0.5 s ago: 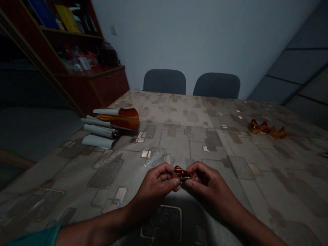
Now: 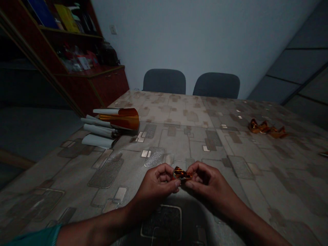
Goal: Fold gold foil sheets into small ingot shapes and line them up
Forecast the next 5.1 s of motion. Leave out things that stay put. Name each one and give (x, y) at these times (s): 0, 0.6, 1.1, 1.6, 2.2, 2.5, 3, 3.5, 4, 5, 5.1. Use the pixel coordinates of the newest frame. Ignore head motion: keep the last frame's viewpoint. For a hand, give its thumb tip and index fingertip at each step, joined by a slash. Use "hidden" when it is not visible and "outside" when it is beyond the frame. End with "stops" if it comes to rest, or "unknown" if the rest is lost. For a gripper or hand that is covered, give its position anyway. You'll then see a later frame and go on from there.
left hand: (183, 182)/(174, 179) (184, 182)/(174, 179) (183, 182)/(174, 180) (183, 183)/(175, 181) (181, 178)/(182, 172) (181, 179)/(180, 178) (181, 176)/(179, 176) (183, 179)/(177, 177) (184, 179)/(177, 176) (183, 179)/(176, 174) (183, 178)/(177, 171)
right hand: (185, 184)/(186, 179) (184, 181)/(186, 181) (185, 186)/(183, 177) (187, 181)/(189, 183) (188, 177)/(186, 176) (186, 179)/(186, 178) stops

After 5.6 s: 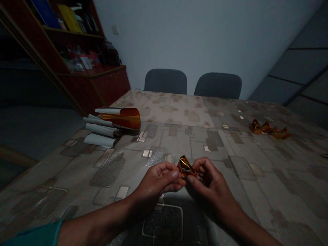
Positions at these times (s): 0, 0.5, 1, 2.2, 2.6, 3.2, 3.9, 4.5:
folded gold foil ingot: (186, 168) (186, 169) (188, 169) (192, 172) (189, 174) (191, 181) (188, 187) (188, 189)
right hand: (188, 175)/(193, 174) (189, 177)/(194, 177) (189, 177)/(192, 174) (189, 179)/(192, 173) (195, 169)/(191, 183) (195, 175)/(192, 186) (193, 190)/(189, 193) (192, 187)/(191, 191)

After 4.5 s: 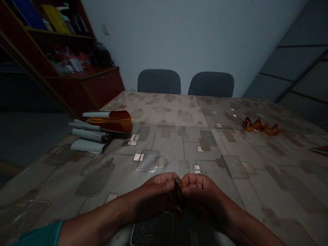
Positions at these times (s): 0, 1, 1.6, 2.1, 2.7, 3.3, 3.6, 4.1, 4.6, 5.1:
folded gold foil ingot: (178, 193) (181, 178) (182, 182) (180, 179) (176, 176) (181, 176) (180, 176) (181, 178) (179, 176) (174, 180)
left hand: (176, 183)/(177, 189) (175, 178)/(175, 176) (175, 190)/(174, 174) (176, 181)/(172, 180) (176, 178)/(168, 179) (179, 178)/(172, 180) (179, 179)/(172, 178) (179, 181)/(171, 181) (179, 184)/(171, 178) (179, 185)/(169, 183)
right hand: (182, 191)/(182, 195) (180, 187)/(180, 180) (188, 182)/(185, 178) (182, 183)/(184, 176) (180, 187)/(186, 192) (178, 187)/(184, 177) (180, 185)/(183, 170) (178, 187)/(180, 176) (180, 184)/(181, 174) (180, 184)/(182, 183)

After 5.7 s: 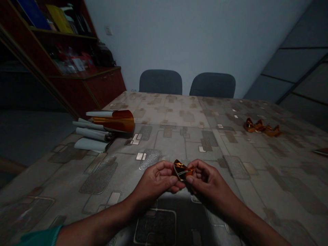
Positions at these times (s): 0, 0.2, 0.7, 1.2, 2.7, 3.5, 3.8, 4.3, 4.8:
folded gold foil ingot: (182, 171) (181, 172) (180, 178) (180, 176) (184, 179) (181, 172) (177, 175) (182, 173) (182, 175)
left hand: (181, 178)/(177, 172) (181, 178)/(177, 174) (180, 179)/(174, 172) (184, 188)/(186, 173) (180, 183)/(181, 183) (177, 174)/(173, 169) (178, 172)/(173, 172) (181, 177)/(177, 173) (181, 175)/(173, 176)
right hand: (185, 177)/(187, 175) (183, 179)/(187, 176) (190, 182)/(191, 186) (191, 182)/(187, 190) (189, 180)/(183, 166) (185, 182)/(178, 167) (184, 188)/(179, 182) (183, 180)/(187, 181) (180, 183)/(186, 182)

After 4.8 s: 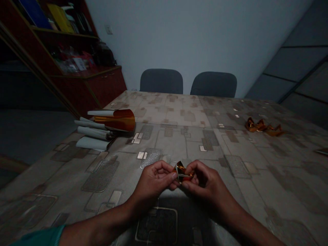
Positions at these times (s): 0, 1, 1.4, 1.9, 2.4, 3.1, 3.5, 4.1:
folded gold foil ingot: (183, 174) (181, 176) (182, 173) (180, 174) (180, 181) (181, 171) stops
left hand: (182, 174)/(174, 175) (181, 174)/(172, 175) (183, 181)/(178, 174) (181, 177)/(172, 175) (179, 184)/(175, 180) (179, 173)/(174, 164) (181, 172)/(173, 170) (178, 169)/(172, 171)
right hand: (181, 182)/(187, 180) (182, 183)/(186, 171) (184, 177)/(189, 172) (184, 183)/(185, 173) (188, 180)/(188, 182) (190, 167)/(188, 172) (186, 175)/(185, 176) (188, 174)/(186, 176)

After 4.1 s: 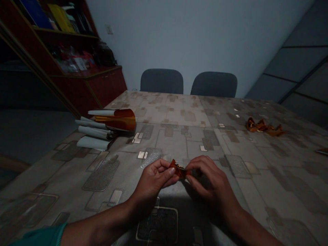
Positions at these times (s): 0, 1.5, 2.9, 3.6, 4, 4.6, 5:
folded gold foil ingot: (180, 171) (182, 172) (183, 175) (181, 173) (180, 173) (181, 174) (175, 166)
left hand: (178, 168)/(173, 170) (182, 173)/(173, 174) (178, 171)/(174, 170) (178, 172)/(176, 172) (180, 173)/(183, 169) (181, 174)/(183, 170) (178, 169)/(175, 166)
right hand: (189, 174)/(187, 176) (187, 179)/(188, 171) (190, 179)/(191, 184) (183, 184)/(191, 187) (194, 167)/(185, 172) (186, 177)/(183, 168) (184, 180)/(182, 167)

